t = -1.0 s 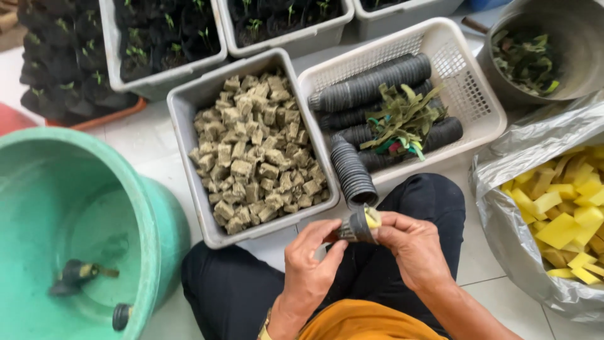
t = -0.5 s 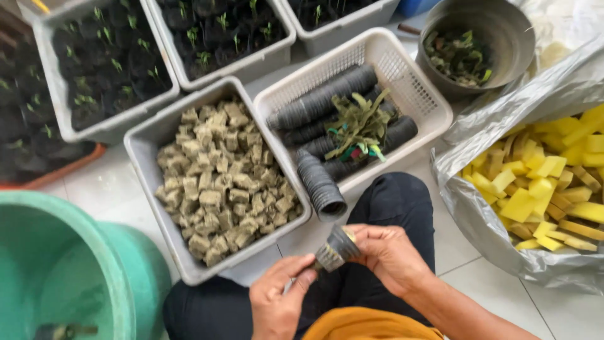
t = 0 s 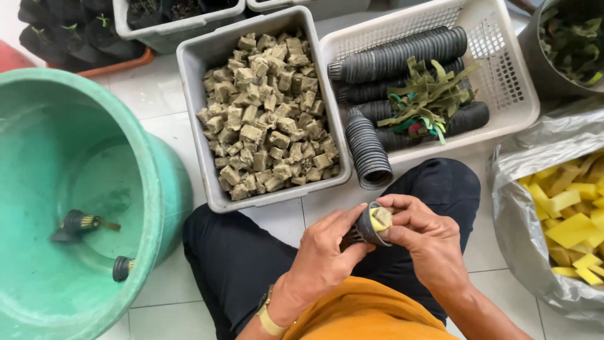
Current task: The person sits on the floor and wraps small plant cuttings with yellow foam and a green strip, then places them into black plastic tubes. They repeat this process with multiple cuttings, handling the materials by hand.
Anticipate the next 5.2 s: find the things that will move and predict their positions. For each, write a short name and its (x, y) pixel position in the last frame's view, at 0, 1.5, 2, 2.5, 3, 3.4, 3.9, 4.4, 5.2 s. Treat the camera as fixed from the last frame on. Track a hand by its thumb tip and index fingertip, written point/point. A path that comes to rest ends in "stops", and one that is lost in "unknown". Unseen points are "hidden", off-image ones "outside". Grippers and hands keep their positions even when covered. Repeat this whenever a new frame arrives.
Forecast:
black net pot with yellow foam, plug and green strip: (372, 224) (391, 212) (405, 212) (377, 236) (380, 238) (362, 232) (381, 231) (411, 201) (391, 223)
left hand: (372, 251)/(365, 207) (370, 239)/(365, 211) (369, 239)/(366, 224) (378, 247)/(372, 209) (377, 244)/(376, 212) (372, 253)/(378, 212) (380, 255)/(391, 202) (390, 229)/(387, 220) (383, 240)/(379, 199)
right hand: (389, 231)/(386, 228) (415, 214)/(402, 212) (425, 213)/(408, 211) (379, 251)/(388, 229) (377, 244)/(381, 234) (403, 257)/(404, 233) (395, 257)/(379, 238) (431, 209)/(418, 198) (391, 255)/(392, 230)

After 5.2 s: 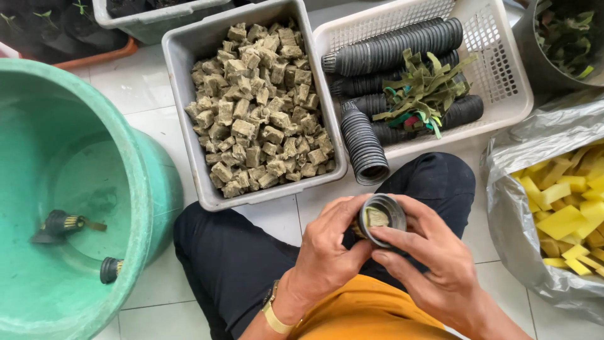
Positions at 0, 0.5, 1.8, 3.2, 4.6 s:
black net pot with yellow foam, plug and green strip: (380, 220) (382, 236) (381, 222) (346, 240) (143, 186)
left hand: (373, 238)/(368, 196) (374, 238)/(372, 204) (372, 245)/(381, 218) (347, 250)/(346, 215) (159, 216)/(150, 212)
right hand: (382, 252)/(382, 227) (378, 277)/(373, 242) (397, 245)/(388, 216) (355, 276)/(359, 238) (399, 255)/(408, 207)

